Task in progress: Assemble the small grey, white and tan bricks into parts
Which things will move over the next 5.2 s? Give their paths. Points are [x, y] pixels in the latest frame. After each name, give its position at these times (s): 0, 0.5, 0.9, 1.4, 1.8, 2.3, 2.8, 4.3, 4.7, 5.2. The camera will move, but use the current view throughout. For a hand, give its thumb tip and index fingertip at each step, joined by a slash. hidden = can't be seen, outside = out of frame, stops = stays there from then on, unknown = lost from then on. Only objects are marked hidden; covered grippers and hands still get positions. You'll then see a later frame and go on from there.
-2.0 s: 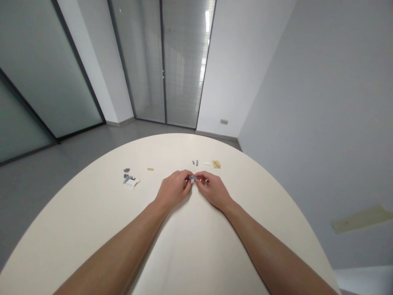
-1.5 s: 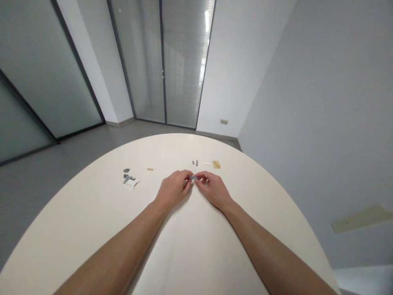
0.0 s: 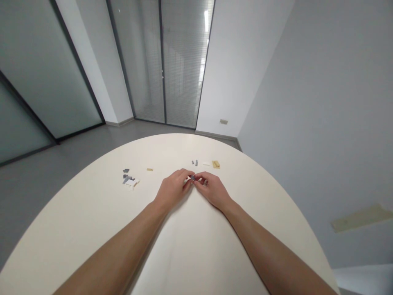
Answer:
small grey brick assembly: [193, 178] [194, 177] [194, 178] [194, 177] [194, 176] [200, 173] [198, 175] [191, 166] [189, 162] [187, 162]
right hand: [195, 182]/[193, 179] [196, 180]/[194, 177] [196, 180]/[194, 177] [196, 180]/[192, 178] [198, 178]/[194, 176] [204, 176]/[202, 173] [201, 178]/[199, 176] [194, 168]/[193, 171] [190, 166]/[189, 165] [190, 163]/[187, 164]

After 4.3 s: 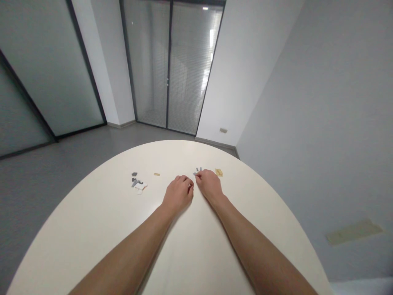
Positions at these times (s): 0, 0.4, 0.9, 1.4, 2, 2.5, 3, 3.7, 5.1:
small narrow tan brick: [157, 174] [157, 174] [157, 174] [157, 174] [157, 174] [157, 174] [170, 178] [189, 184] [199, 188]
left hand: [192, 187]/[193, 187] [192, 186]/[193, 187] [191, 186]/[193, 187] [190, 186]/[193, 187] [192, 186]/[194, 187] [178, 179]/[179, 175] [161, 177]/[162, 177] [187, 186]/[189, 185] [196, 188]/[198, 188]
right hand: [199, 176]/[197, 178] [195, 173]/[194, 172] [195, 170]/[191, 171] [196, 170]/[193, 168] [207, 191]/[202, 186] [207, 190]/[202, 185] [206, 190]/[202, 185] [206, 190]/[201, 186] [200, 190]/[197, 189]

